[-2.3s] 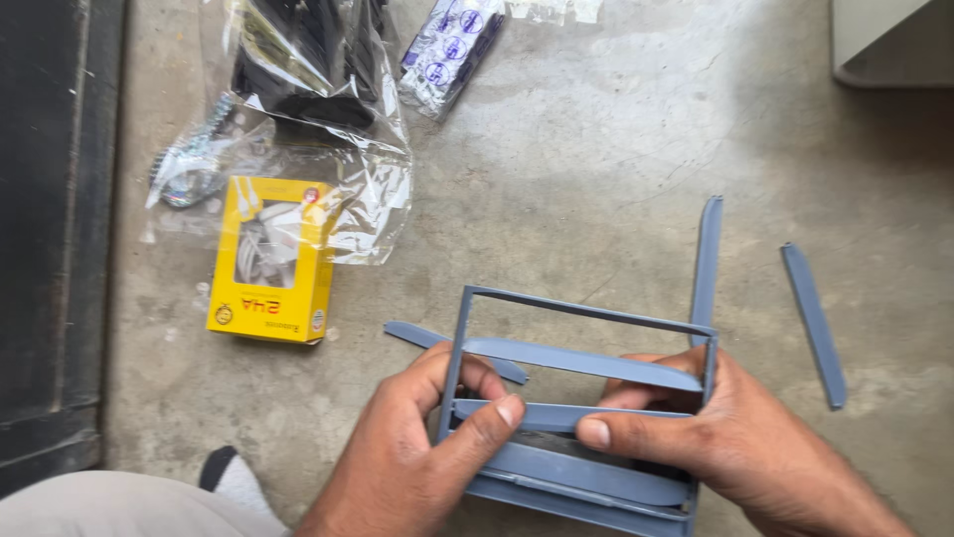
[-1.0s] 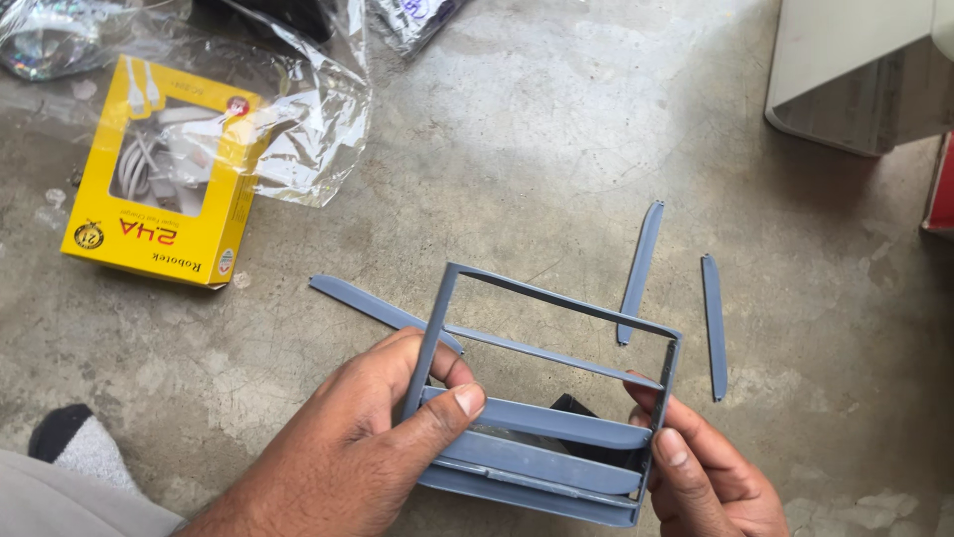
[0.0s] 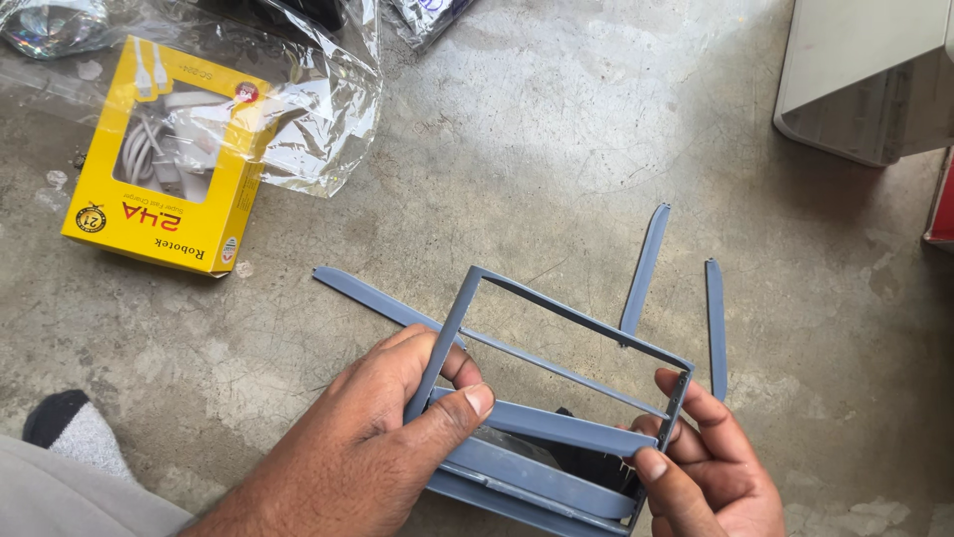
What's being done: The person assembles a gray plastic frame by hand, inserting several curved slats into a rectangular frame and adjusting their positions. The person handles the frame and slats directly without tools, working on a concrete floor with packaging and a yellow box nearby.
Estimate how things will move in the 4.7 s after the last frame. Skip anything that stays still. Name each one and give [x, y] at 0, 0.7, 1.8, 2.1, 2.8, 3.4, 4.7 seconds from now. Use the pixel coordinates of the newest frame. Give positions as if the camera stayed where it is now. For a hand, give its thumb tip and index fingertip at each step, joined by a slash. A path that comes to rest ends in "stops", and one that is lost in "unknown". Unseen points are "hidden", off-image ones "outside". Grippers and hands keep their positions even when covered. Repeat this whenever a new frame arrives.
gray plastic frame with black base: [544, 410] [620, 408] [635, 408] [636, 410] [641, 415] [641, 415] [598, 426]
curved gray slat: [544, 425] [621, 431] [618, 447] [618, 444] [622, 444] [619, 447] [563, 473]
left hand: [472, 391]/[456, 405] [600, 454]/[562, 442] [592, 480]/[554, 429] [582, 487]/[546, 429] [599, 467]/[564, 429] [598, 463]/[561, 439] [539, 361]/[527, 347]
right hand: [649, 454]/[667, 387] [646, 440]/[665, 370] [667, 455]/[674, 437] [669, 456]/[675, 440] [667, 455]/[673, 439] [669, 451]/[672, 437] [676, 454]/[680, 438]

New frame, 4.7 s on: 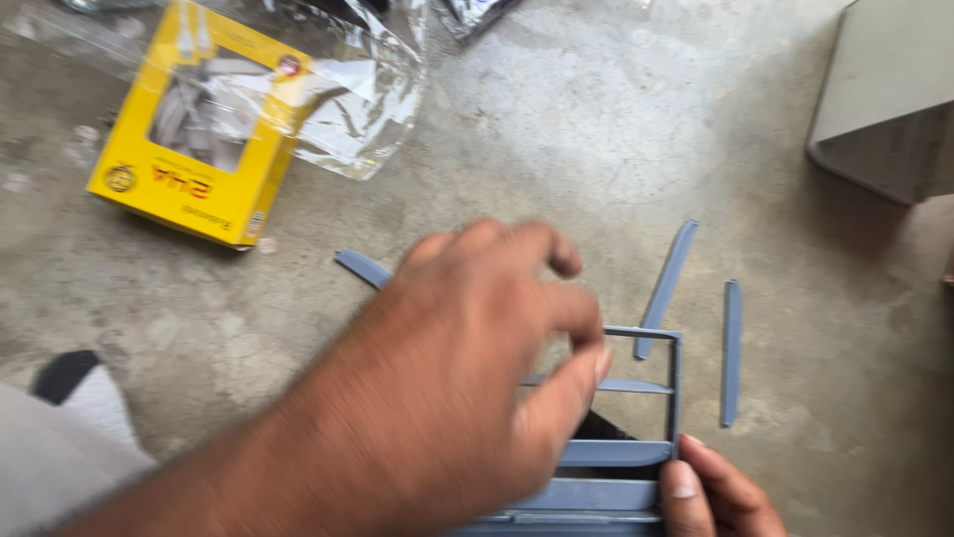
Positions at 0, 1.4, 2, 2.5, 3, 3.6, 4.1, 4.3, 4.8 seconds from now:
gray plastic frame with black base: [608, 433] [578, 445] stops
curved gray slat: [362, 268] [458, 358] outside outside outside outside outside [828, 500] [686, 502]
left hand: [607, 364]/[586, 349] [399, 315]/[403, 304] [592, 473]/[581, 428] outside outside [566, 373]/[557, 361] [548, 420]/[529, 364] [625, 400]/[606, 310] [585, 515]/[587, 489]
right hand: [685, 468]/[688, 452] [774, 532]/[754, 488] outside outside outside outside [879, 481]/[926, 422] [854, 475]/[863, 445] [761, 475]/[788, 441]

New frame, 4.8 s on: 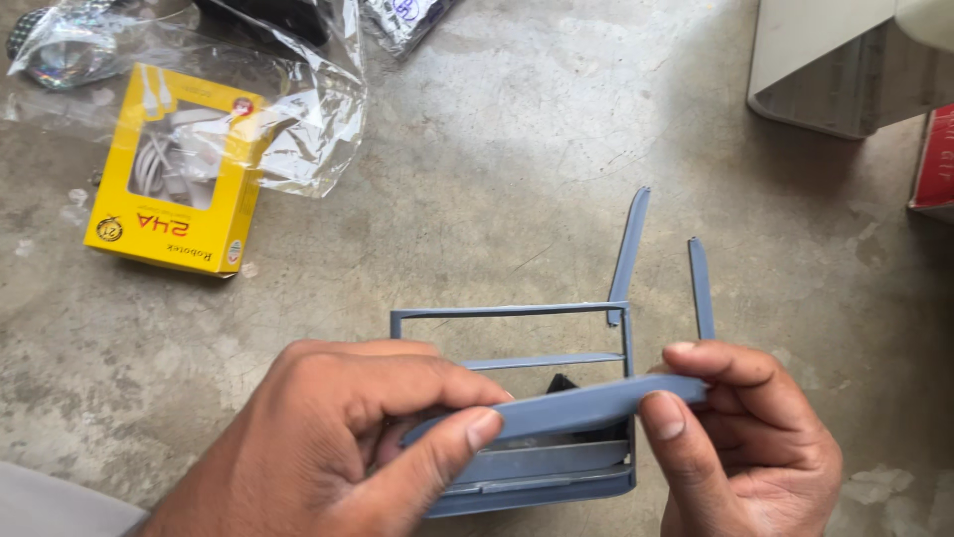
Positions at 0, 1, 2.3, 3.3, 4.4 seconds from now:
gray plastic frame with black base: [519, 385] [519, 385] [541, 405] [537, 407] [532, 402]
curved gray slat: [555, 412] [539, 428] [548, 399] [544, 392] [539, 386]
left hand: [479, 438]/[496, 425] [506, 483]/[522, 422] [498, 431]/[491, 413] [498, 418]/[483, 411] [485, 420]/[478, 408]
right hand: [668, 398]/[688, 364] [660, 405]/[657, 387] [644, 353]/[627, 339] stops

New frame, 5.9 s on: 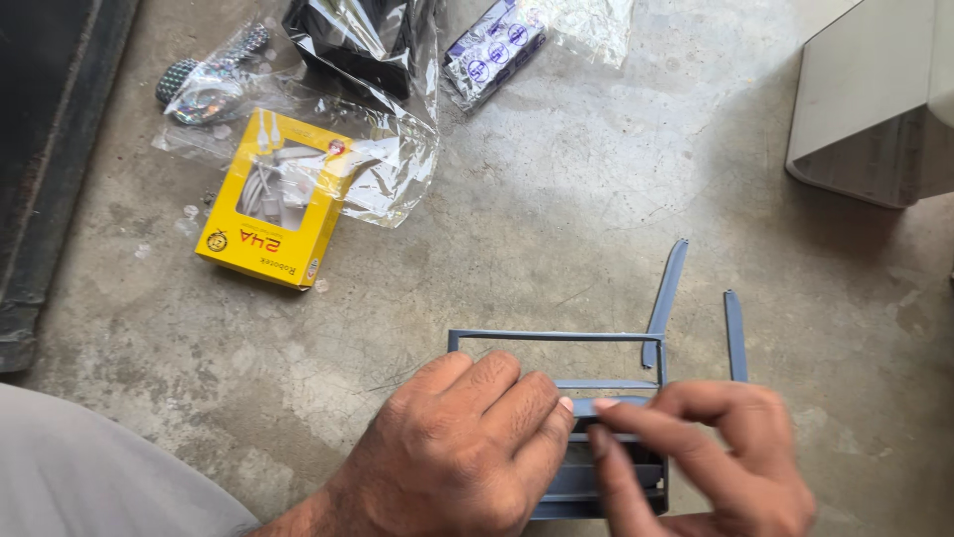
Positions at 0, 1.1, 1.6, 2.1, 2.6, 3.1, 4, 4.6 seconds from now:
gray plastic frame with black base: [574, 418] [559, 425] [554, 414] [561, 400] [563, 407] [567, 414] [567, 407] [568, 416]
curved gray slat: [584, 406] [543, 408] [525, 421] [453, 436] [443, 459] [440, 466] stops
left hand: [549, 425]/[543, 409] [456, 396]/[448, 386] [433, 407]/[428, 388] [430, 417]/[422, 395] [428, 429]/[423, 392] [430, 446]/[438, 404] [427, 426]/[443, 400] [429, 433]/[440, 394]
right hand: [607, 438]/[618, 403] [584, 440]/[591, 414] [566, 442]/[580, 414] [492, 470]/[481, 430] [495, 490]/[486, 451] [501, 512]/[483, 477] [504, 525]/[486, 484] [468, 489]/[467, 456]

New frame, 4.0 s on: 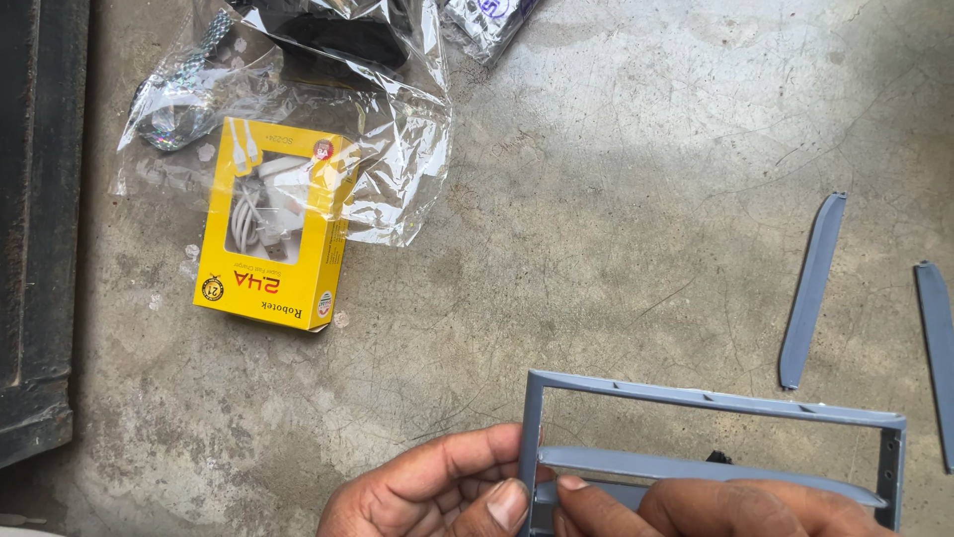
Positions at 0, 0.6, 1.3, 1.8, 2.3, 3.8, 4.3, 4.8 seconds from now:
curved gray slat: [547, 492] [549, 500] [546, 501] [548, 491] [541, 491] [558, 486] [559, 480] [721, 514]
left hand: [506, 488]/[530, 441] [513, 489]/[530, 426] [518, 491]/[536, 429] [532, 533]/[540, 462] [560, 510]/[553, 474] [563, 486]/[539, 489] [558, 481]/[540, 481] [556, 505]/[531, 483]
right hand: outside/[611, 516] [588, 524]/[582, 484] [666, 522]/[658, 491] [560, 529]/[578, 480] outside/[608, 513] outside/[613, 501] [646, 536]/[625, 500] [647, 477]/[645, 436]

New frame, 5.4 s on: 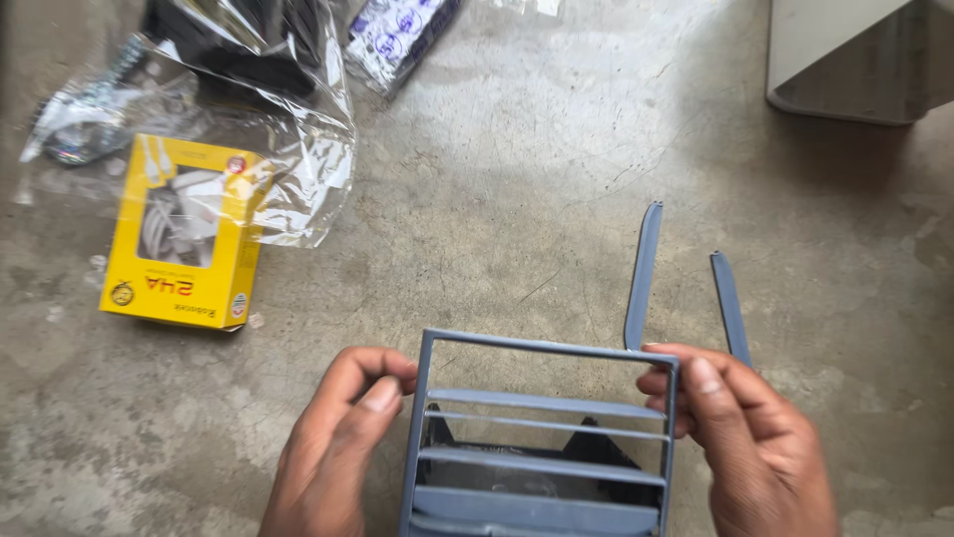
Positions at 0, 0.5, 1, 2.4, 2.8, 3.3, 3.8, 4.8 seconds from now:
gray plastic frame with black base: [540, 447] [557, 434] [552, 317] [526, 303] [527, 297] [526, 293] [527, 290] [531, 304]
left hand: [375, 387]/[401, 375] [436, 384]/[449, 380] [423, 363]/[448, 322] [454, 363]/[446, 333] [449, 359]/[445, 330] [446, 360]/[439, 328] [456, 369]/[442, 323] [453, 361]/[445, 335]
right hand: [705, 367]/[662, 359] [687, 369]/[664, 348] [692, 372]/[686, 329] [625, 354]/[620, 318] [623, 355]/[621, 319] [622, 357]/[624, 312] [629, 357]/[632, 307] [612, 360]/[611, 337]

